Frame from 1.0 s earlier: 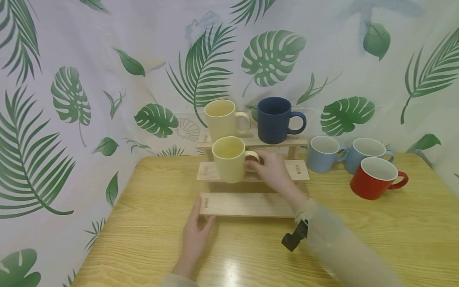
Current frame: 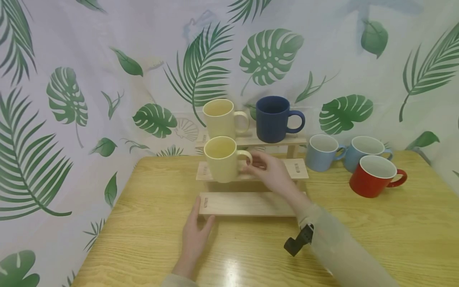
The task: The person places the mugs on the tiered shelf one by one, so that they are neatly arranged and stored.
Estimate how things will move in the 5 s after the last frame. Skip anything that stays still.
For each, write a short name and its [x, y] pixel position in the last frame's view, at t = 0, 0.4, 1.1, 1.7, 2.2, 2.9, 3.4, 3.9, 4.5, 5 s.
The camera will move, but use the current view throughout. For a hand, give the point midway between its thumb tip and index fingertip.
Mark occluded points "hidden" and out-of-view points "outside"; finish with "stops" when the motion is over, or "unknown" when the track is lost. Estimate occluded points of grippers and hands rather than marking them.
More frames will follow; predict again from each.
red mug: [373, 176] [373, 176] [373, 176] [373, 176] [370, 179] [361, 182] [352, 178] [333, 166] [288, 161] [276, 158]
right hand: [251, 161] [278, 165] [371, 161] [385, 168] [379, 182] [369, 186] [364, 182] [348, 169] [307, 160] [295, 157]

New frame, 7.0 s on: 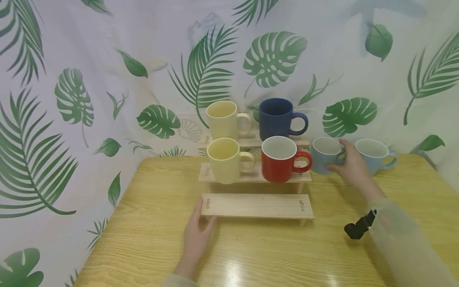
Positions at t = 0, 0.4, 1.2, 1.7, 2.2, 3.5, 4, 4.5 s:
smaller light blue mug: [326, 155] [325, 156] [324, 155] [323, 158] [326, 162] [330, 184] [335, 202] [334, 202]
right hand: [332, 152] [336, 153] [337, 153] [336, 158] [332, 167] [341, 192] [353, 204] [352, 205]

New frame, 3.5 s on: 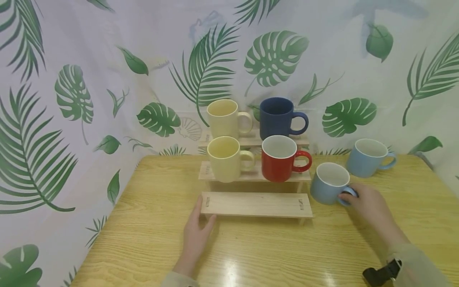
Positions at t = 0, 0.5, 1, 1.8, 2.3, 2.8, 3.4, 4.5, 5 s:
smaller light blue mug: [330, 183] [334, 201] [333, 200] [278, 199] [244, 198] [227, 198] stops
right hand: [340, 191] [352, 203] [351, 204] [299, 199] [268, 198] [253, 197] [249, 198] [305, 198] [354, 172]

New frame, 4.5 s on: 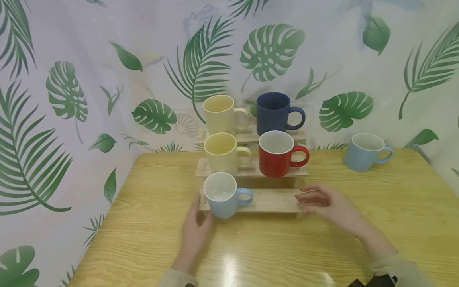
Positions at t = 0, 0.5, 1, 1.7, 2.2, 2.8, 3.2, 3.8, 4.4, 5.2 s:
larger light blue mug: [364, 151] [364, 151] [364, 151] [364, 151] [362, 153] [353, 157] [347, 164] [339, 179] [336, 184] [297, 192]
right hand: [302, 193] [351, 166] [369, 149] [372, 153] [367, 156] [353, 166] [350, 173] [350, 189] [347, 192] [314, 196]

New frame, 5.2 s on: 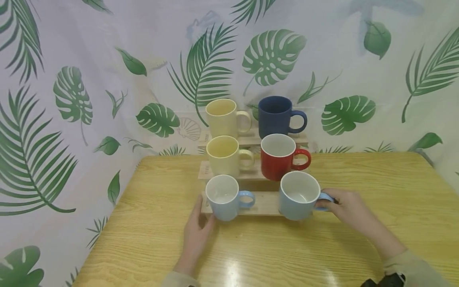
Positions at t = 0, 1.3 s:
larger light blue mug: [299, 195] [282, 198]
right hand: [316, 200] [300, 198]

